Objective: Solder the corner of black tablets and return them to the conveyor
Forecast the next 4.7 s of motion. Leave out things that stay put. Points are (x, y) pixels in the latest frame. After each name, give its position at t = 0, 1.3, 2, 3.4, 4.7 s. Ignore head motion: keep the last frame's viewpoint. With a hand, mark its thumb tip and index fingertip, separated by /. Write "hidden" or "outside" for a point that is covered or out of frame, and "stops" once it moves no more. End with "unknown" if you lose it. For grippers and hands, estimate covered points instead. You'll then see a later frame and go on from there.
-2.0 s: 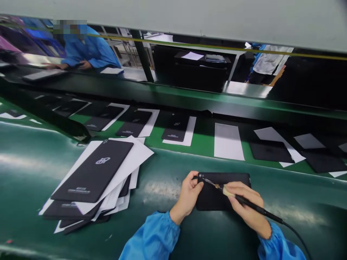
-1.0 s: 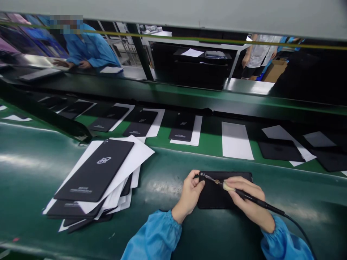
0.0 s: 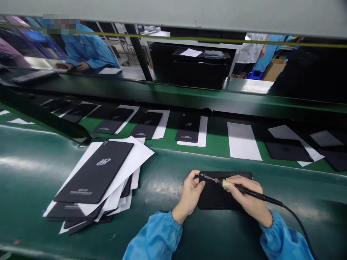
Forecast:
corded soldering iron: (240, 188) (238, 202) (234, 207) (213, 134) (258, 170)
black tablet shell: (224, 191) (226, 189) (227, 189) (289, 147) (289, 147)
black tablet shell: (189, 128) (189, 128) (189, 128) (209, 132) (236, 199)
right hand: (229, 185)/(227, 185) (229, 195)/(224, 193) (227, 201)/(222, 197) (200, 140)/(205, 136) (249, 168)/(244, 169)

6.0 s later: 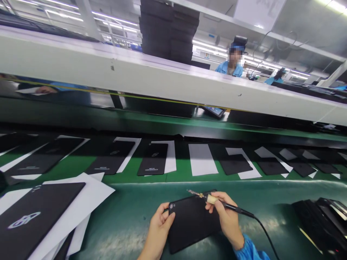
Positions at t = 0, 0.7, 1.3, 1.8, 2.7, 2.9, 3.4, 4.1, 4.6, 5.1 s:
corded soldering iron: (221, 203) (218, 216) (209, 223) (208, 221) (207, 210) (205, 211) (207, 216) (213, 220) (209, 229) (204, 238)
black tablet shell: (195, 222) (192, 219) (190, 218) (191, 218) (190, 218) (191, 218) (190, 217) (191, 216) stops
right hand: (215, 199)/(210, 196) (208, 215)/(205, 215) (200, 223)/(195, 222) (200, 221)/(194, 220) (196, 210)/(193, 211) (196, 211)/(192, 212) (197, 214)/(194, 215) (204, 216)/(200, 216) (199, 222)/(195, 220) (196, 233)/(191, 229)

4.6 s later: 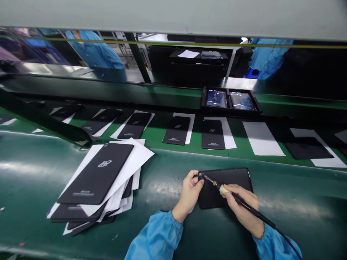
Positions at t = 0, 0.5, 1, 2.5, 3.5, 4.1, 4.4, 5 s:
corded soldering iron: (237, 199) (232, 205) (233, 174) (236, 139) (262, 171) (243, 196) (239, 198) (236, 195)
black tablet shell: (225, 188) (227, 188) (232, 187) (294, 151) stops
black tablet shell: (213, 134) (213, 134) (213, 134) (238, 129) (225, 194) (223, 189) stops
right hand: (227, 192)/(223, 189) (223, 199)/(218, 194) (229, 176)/(222, 173) (236, 141)/(234, 134) (249, 168)/(247, 162) (233, 193)/(229, 189) (230, 194)/(224, 192) (227, 192)/(221, 190)

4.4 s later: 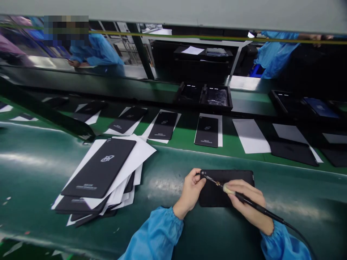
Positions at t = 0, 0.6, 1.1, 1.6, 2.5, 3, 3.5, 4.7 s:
corded soldering iron: (241, 197) (237, 194) (239, 188) (241, 186) (245, 195) (240, 197) (234, 205) (264, 138)
black tablet shell: (227, 188) (227, 188) (227, 188) (228, 189) (231, 189) (231, 189) (233, 188) (305, 153)
right hand: (231, 193)/(226, 191) (228, 191)/(223, 188) (229, 185)/(223, 183) (230, 183)/(227, 182) (236, 188)/(230, 185) (230, 190)/(225, 186) (225, 199)/(222, 193) (253, 140)/(255, 137)

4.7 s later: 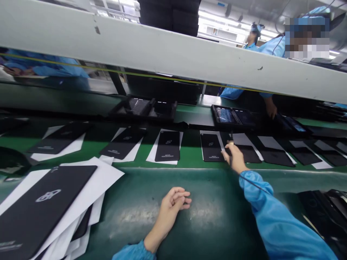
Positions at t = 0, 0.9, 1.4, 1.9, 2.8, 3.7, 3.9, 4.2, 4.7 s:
corded soldering iron: (231, 148) (232, 154) (231, 166) (229, 183) (213, 210) (213, 201) (211, 198) (211, 195) (212, 197)
black tablet shell: (211, 147) (226, 147) (210, 191) (201, 208) (200, 203) stops
left hand: (186, 195)/(184, 193) (188, 198)/(185, 196) (177, 195)/(175, 187) (183, 198)/(178, 195) stops

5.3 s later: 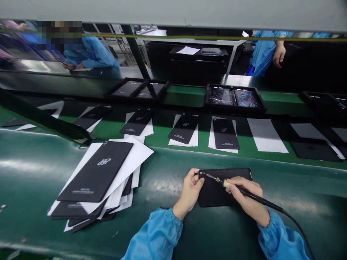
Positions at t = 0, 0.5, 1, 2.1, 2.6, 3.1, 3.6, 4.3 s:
corded soldering iron: (241, 190) (239, 193) (232, 207) (283, 134) (245, 139) (283, 141) (256, 167) (241, 195)
black tablet shell: (225, 187) (226, 187) (226, 186) (282, 139) (300, 144) stops
black tablet shell: (225, 134) (225, 134) (225, 134) (225, 134) (243, 129) (257, 130) (224, 183) (226, 188)
right hand: (230, 186)/(226, 184) (228, 187)/(224, 184) (224, 200)/(220, 195) (274, 131)/(272, 130) (237, 141)/(241, 136) (279, 137)/(271, 135) (244, 163)/(240, 158) (230, 191)/(226, 189)

